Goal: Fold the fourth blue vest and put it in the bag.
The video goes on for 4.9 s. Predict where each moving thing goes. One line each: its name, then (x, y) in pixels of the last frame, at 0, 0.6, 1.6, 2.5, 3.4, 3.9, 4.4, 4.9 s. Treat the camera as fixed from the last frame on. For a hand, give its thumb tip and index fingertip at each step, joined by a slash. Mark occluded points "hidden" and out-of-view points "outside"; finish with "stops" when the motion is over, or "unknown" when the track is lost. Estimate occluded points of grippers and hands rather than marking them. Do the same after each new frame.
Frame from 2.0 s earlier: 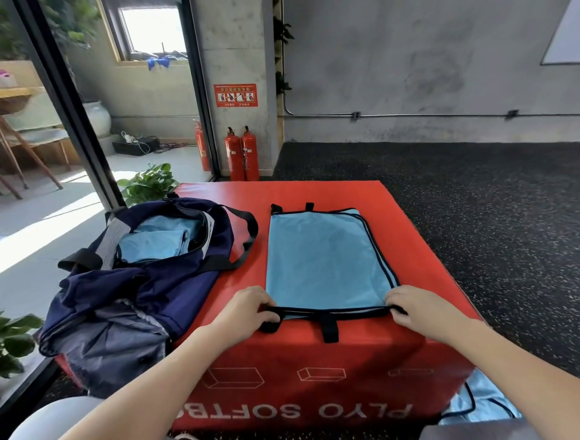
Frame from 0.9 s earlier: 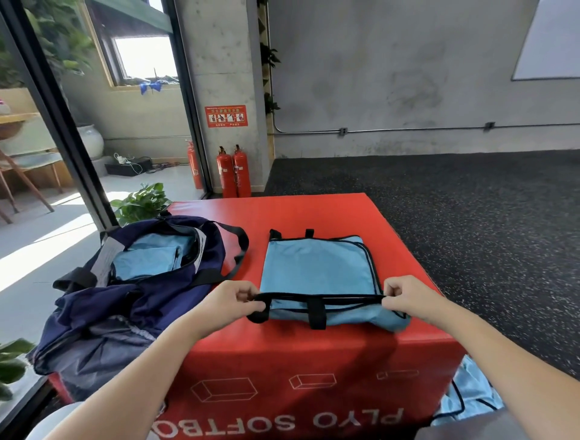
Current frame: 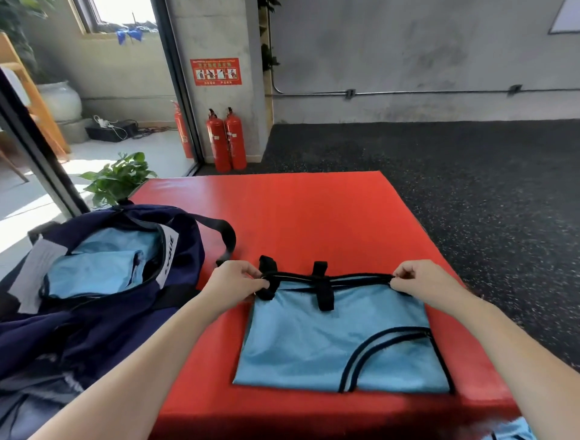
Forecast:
light blue vest with black trim: (337, 334) (326, 339) (337, 336) (331, 311) (318, 305) (321, 301) (334, 323) (333, 297)
left hand: (267, 285)/(262, 282) (273, 268)/(263, 269) (278, 269)/(281, 267) (341, 280)/(340, 259) (304, 375)/(292, 345) (280, 350)/(286, 346) (282, 321)/(285, 333) (302, 263)/(282, 284)
right hand: (390, 285)/(394, 287) (319, 284)/(326, 276) (352, 278)/(352, 279) (368, 314)/(381, 314) (374, 363)/(362, 355) (369, 351)/(366, 344) (381, 321)/(386, 321) (356, 257)/(356, 263)

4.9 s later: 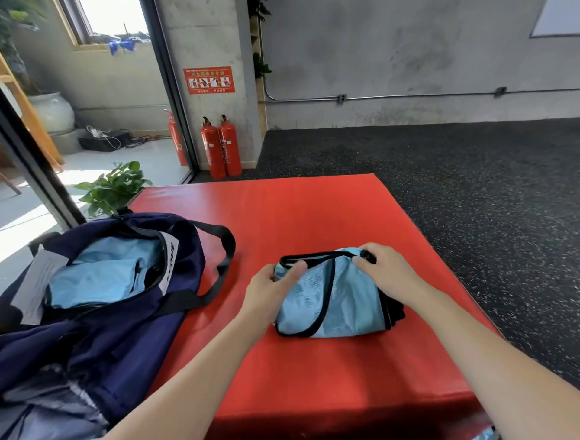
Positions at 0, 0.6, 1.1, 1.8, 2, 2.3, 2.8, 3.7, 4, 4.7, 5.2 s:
light blue vest with black trim: (333, 297) (334, 300) (327, 299) (332, 273) (331, 269) (331, 270) (329, 271) (340, 302) (334, 303) (335, 301) (324, 307)
left hand: (302, 264)/(283, 286) (283, 287)/(279, 285) (288, 276)/(295, 271) (319, 305)/(316, 302) (319, 302)/(320, 296) (316, 307)/(319, 303) (311, 307)/(310, 309) (317, 282)/(315, 287) (308, 277)/(307, 284) (316, 286)/(324, 286) (311, 296)/(292, 306)
right hand: (354, 257)/(355, 263) (348, 265)/(348, 266) (340, 264)/(343, 268) (362, 280)/(362, 271) (339, 301)/(342, 296) (338, 306)/(343, 304) (338, 314)/(338, 309) (365, 290)/(368, 288) (352, 278)/(355, 278) (345, 270)/(350, 276) (327, 291)/(342, 283)

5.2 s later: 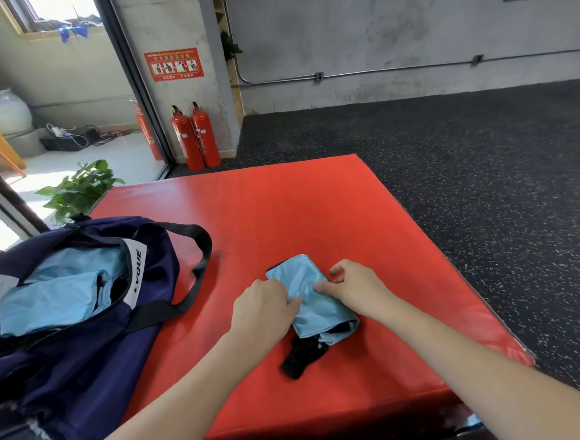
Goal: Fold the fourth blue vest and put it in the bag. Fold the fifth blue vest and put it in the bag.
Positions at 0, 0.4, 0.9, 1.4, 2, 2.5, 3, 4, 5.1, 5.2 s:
light blue vest with black trim: (311, 304) (311, 304) (275, 318) (169, 307) outside (29, 267) (62, 261) hidden outside outside
navy duffel bag: (75, 331) (75, 331) (75, 331) (75, 331) (75, 331) (75, 331) (75, 331) outside outside outside
left hand: (295, 294)/(276, 307) (298, 285)/(299, 279) (262, 295)/(268, 292) (170, 313)/(157, 282) outside (28, 275)/(8, 257) (56, 268)/(70, 273) outside (129, 268)/(143, 238) (215, 276)/(226, 245)
right hand: (313, 287)/(329, 275) (319, 301)/(314, 292) (293, 319)/(289, 306) (233, 284)/(245, 270) (70, 273)/(66, 264) (78, 259)/(88, 249) (97, 255)/(108, 261) outside/(34, 136) (211, 282)/(218, 261) (277, 287)/(280, 266)

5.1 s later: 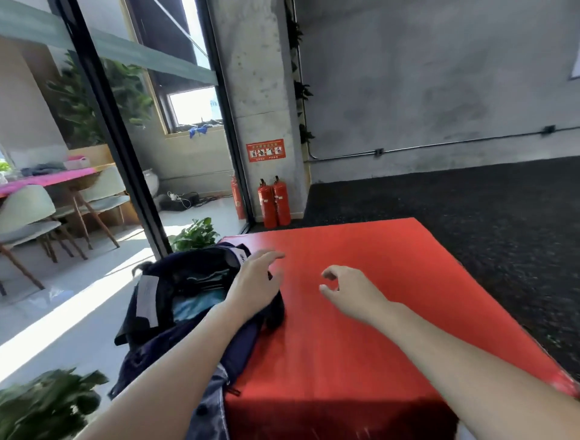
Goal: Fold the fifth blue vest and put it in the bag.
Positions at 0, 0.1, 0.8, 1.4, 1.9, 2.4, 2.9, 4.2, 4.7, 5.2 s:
light blue vest with black trim: hidden hidden outside outside outside outside outside (520, 69) (492, 72) (465, 150)
left hand: (277, 273)/(284, 258) (324, 282)/(329, 266) outside outside outside outside outside outside outside outside
right hand: (321, 286)/(322, 277) (361, 293)/(361, 283) outside outside outside outside outside outside outside (416, 25)/(419, 28)

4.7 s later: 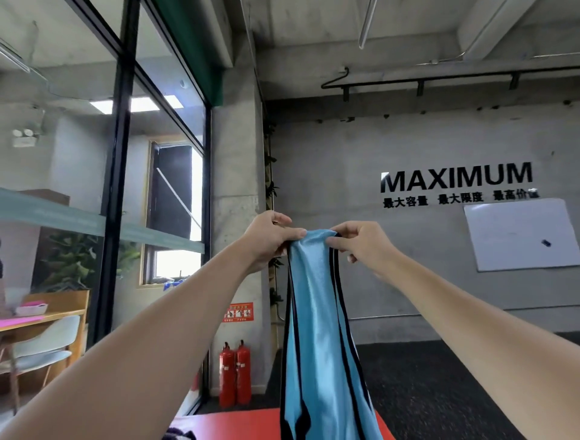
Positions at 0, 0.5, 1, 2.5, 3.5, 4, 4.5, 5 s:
light blue vest with black trim: (322, 345) (326, 375) (305, 397) (308, 385) (301, 365) (298, 429) outside outside
left hand: (308, 235)/(293, 226) (304, 254)/(303, 255) (284, 270)/(283, 272) (245, 285)/(244, 284) (233, 247)/(232, 248) (253, 318)/(249, 321) (267, 377)/(266, 379) (278, 424)/(281, 419)
right hand: (325, 241)/(325, 237) (307, 301)/(311, 298) (315, 344)/(320, 343) (367, 300)/(362, 301) (353, 248)/(350, 249) (362, 322)/(348, 329) (345, 377)/(335, 380) (330, 435)/(328, 428)

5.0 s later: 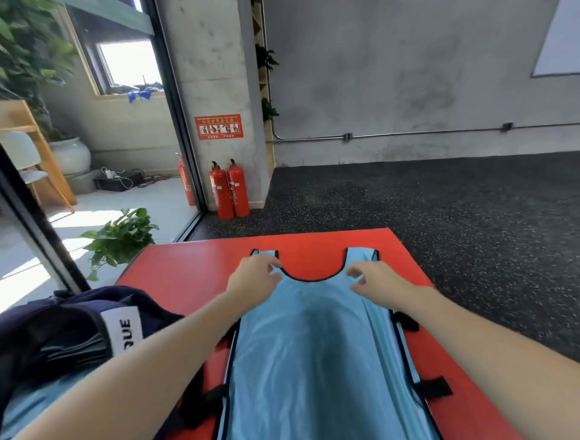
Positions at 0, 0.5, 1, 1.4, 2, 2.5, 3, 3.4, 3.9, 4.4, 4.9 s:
light blue vest with black trim: (319, 358) (319, 358) (318, 352) (319, 345) (335, 305) (337, 232) (342, 248) (320, 234) (311, 137) (316, 345) (344, 399)
left hand: (278, 274)/(281, 267) outside outside outside (178, 364)/(201, 363) unknown
right hand: (353, 285)/(348, 274) outside outside outside (520, 364)/(507, 355) unknown

